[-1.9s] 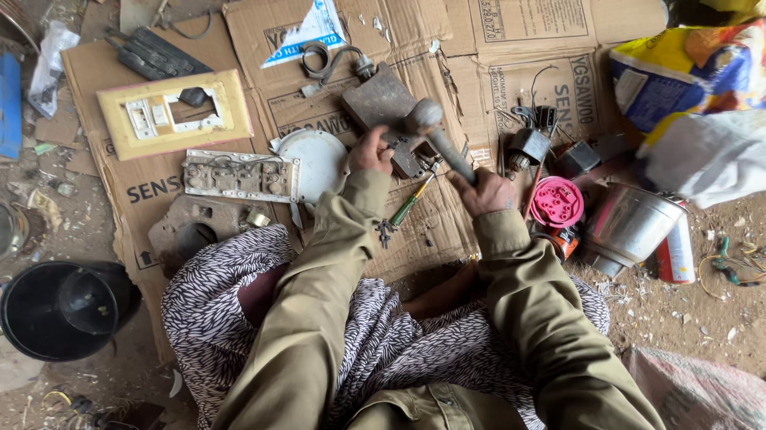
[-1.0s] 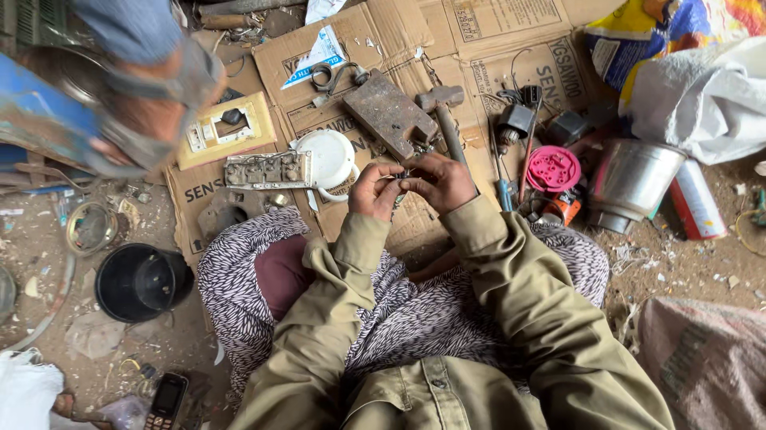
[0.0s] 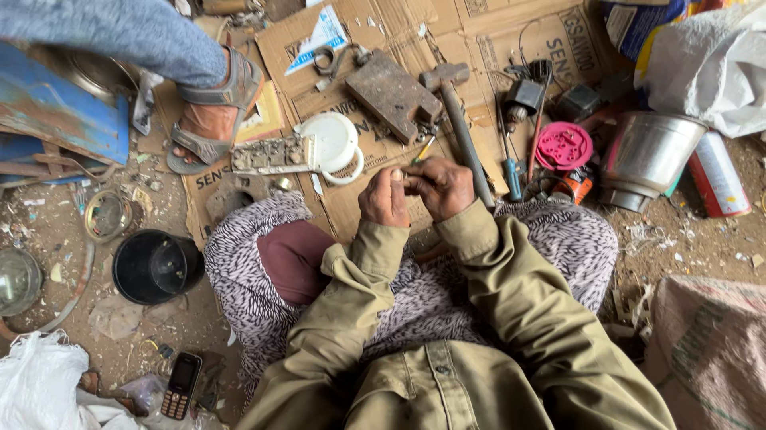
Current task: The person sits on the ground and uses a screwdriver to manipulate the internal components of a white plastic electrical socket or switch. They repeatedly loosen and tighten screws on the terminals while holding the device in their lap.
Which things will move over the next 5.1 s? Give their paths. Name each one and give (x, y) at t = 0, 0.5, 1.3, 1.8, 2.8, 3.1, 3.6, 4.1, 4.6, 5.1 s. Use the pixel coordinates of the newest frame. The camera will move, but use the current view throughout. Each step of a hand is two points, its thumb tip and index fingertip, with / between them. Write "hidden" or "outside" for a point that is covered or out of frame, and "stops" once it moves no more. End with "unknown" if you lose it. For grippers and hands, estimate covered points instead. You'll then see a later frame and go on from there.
pile of small black fragments: (387, 192) (387, 192) (387, 192) (387, 192) (387, 192) (391, 186) (397, 210) (404, 237) (404, 237) hidden
left hand: (397, 171)/(399, 166) (390, 167)/(398, 160) (344, 181)/(361, 181) (204, 221)/(197, 209) (338, 322)/(318, 301) (248, 297)/(241, 287) (241, 243)/(224, 238) (365, 197)/(359, 190) (363, 190)/(358, 187) (379, 203)/(374, 203)
right hand: (404, 178)/(406, 167) (403, 176)/(401, 167) (399, 197)/(400, 182) (443, 175)/(442, 176) (422, 189)/(433, 170) (406, 209)/(404, 190) (390, 236)/(380, 210) (680, 100)/(699, 86) (593, 106)/(591, 106) (497, 130)/(501, 116)

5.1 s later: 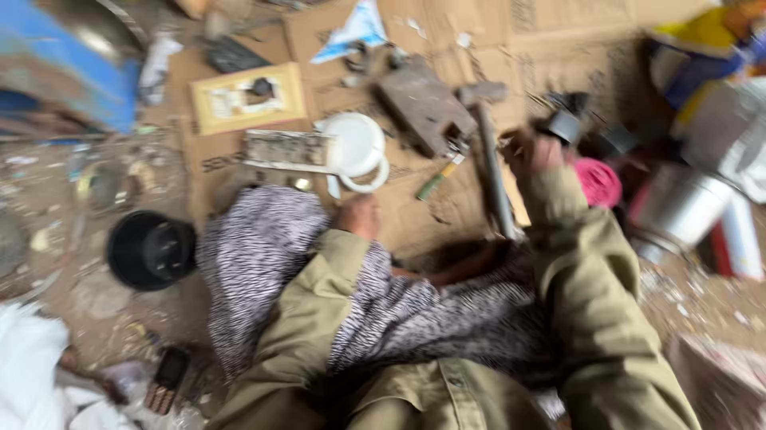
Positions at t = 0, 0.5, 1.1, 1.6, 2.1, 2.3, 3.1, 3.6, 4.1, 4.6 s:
white plastic switch board: (290, 150) (298, 156) (290, 160) (341, 161) (384, 231) (384, 219) (400, 198) (394, 211) (390, 206) (391, 204)
green and yellow screwdriver: (439, 177) (439, 177) (439, 177) (439, 177) (439, 177) (439, 177) (439, 177) (459, 174) (446, 219) (416, 222)
left hand: (380, 210)/(375, 208) (313, 151)/(287, 126) (306, 151)/(305, 141) (328, 164)/(322, 165) (378, 204)/(349, 186) (382, 193)/(366, 164) (404, 186)/(395, 155) (389, 188)/(392, 171) (388, 192)/(396, 165) (389, 191)/(398, 164)
right hand: (505, 152)/(511, 140) (541, 123)/(536, 114) (507, 141)/(511, 137) (494, 136)/(498, 120) unknown

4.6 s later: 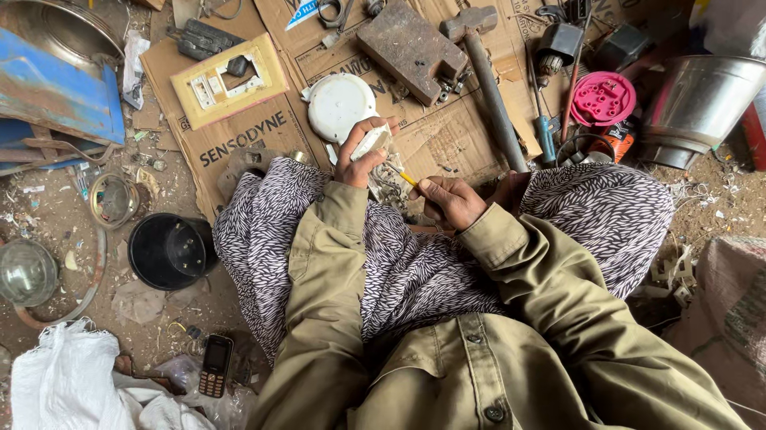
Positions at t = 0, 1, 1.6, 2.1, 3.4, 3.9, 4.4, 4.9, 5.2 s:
green and yellow screwdriver: (413, 183) (361, 215) (319, 284) (333, 236) (354, 228) (324, 220) (335, 230) (322, 238) (306, 241)
left hand: (379, 155)/(384, 124) (385, 163)/(389, 139) (384, 149)/(386, 125) (385, 150)/(389, 132) (395, 171)/(406, 150) (398, 167)/(406, 150) (392, 160)/(399, 143) (395, 159)/(400, 144) (392, 154)/(394, 137)
right hand: (426, 182)/(413, 199) (416, 196)/(429, 199) (418, 237)/(427, 180) (420, 198)/(416, 216) (428, 209)/(423, 225) (423, 214)/(431, 211) (429, 211)/(418, 201) (422, 221)/(426, 193) (431, 197)/(429, 189)

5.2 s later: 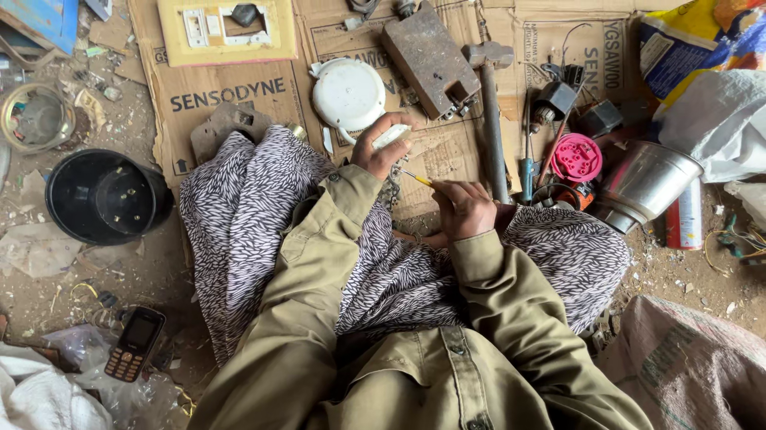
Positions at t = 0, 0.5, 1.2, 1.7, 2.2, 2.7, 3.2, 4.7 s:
green and yellow screwdriver: (426, 183) (457, 182) (439, 174) (449, 172) (441, 172) (437, 173) (443, 172) (431, 169)
left hand: (407, 141)/(413, 124) (411, 136)/(407, 118) (415, 141)/(415, 122) (415, 138)/(415, 123) (413, 137)/(416, 123) (414, 140)/(417, 126) (414, 139)/(416, 124) (390, 141)/(402, 122)
right hand: (436, 192)/(436, 183) (432, 174)/(429, 175) (413, 173)/(413, 170) (418, 171)/(417, 171) (413, 174)/(419, 170) (414, 170)/(415, 176) (415, 173)/(422, 172) (434, 186)/(424, 183)

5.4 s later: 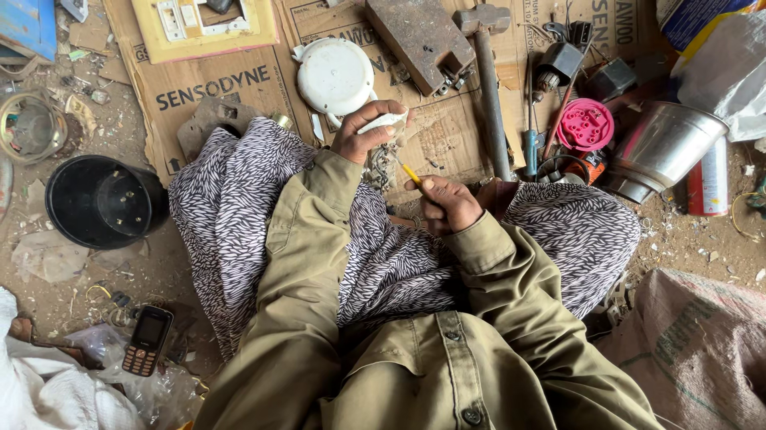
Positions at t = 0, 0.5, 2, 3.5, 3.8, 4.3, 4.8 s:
white plastic switch board: (382, 149) (383, 149) (379, 151) (405, 162) stops
green and yellow screwdriver: (413, 177) (414, 176) (412, 161) (447, 158) (454, 159) (457, 160) (450, 160)
left hand: (389, 131)/(402, 111) (390, 133)/(404, 111) (389, 123)/(394, 113) (419, 142)/(415, 118) stops
right hand: (427, 182)/(408, 189) (429, 183)/(410, 190) (415, 215)/(424, 155) (425, 151)/(422, 170) (419, 162)/(426, 153) (423, 161)/(424, 155) (423, 163)/(422, 166)

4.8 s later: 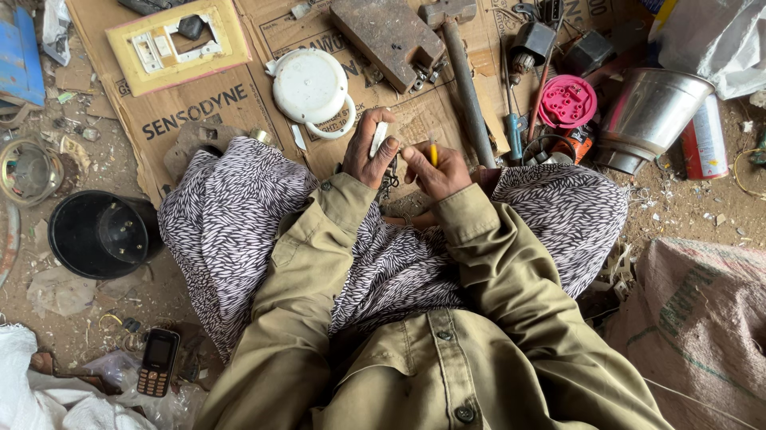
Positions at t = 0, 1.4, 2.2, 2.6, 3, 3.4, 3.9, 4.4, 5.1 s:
white plastic switch board: (385, 162) (382, 160) (357, 147) (361, 151) (360, 152) (363, 153) (364, 155) (369, 157) (363, 152)
green and yellow screwdriver: (433, 154) (443, 144) (391, 170) (394, 179) (396, 179) (399, 172) (401, 177) (406, 178) (396, 157)
left hand: (393, 142)/(391, 118) (388, 136)/(389, 118) (357, 127)/(365, 103) (358, 130)/(366, 107) (364, 133)/(371, 110) (371, 136)/(375, 116) (369, 135)/(373, 113) (379, 139)/(379, 120) (366, 123)/(364, 104)
right hand: (407, 160)/(407, 163) (410, 158)/(419, 141) (403, 177)/(385, 178) (405, 175)/(385, 190) (410, 175)/(390, 190) (403, 180)/(394, 181) (403, 189)/(401, 179) (409, 187)/(400, 178) (404, 212)/(403, 146)

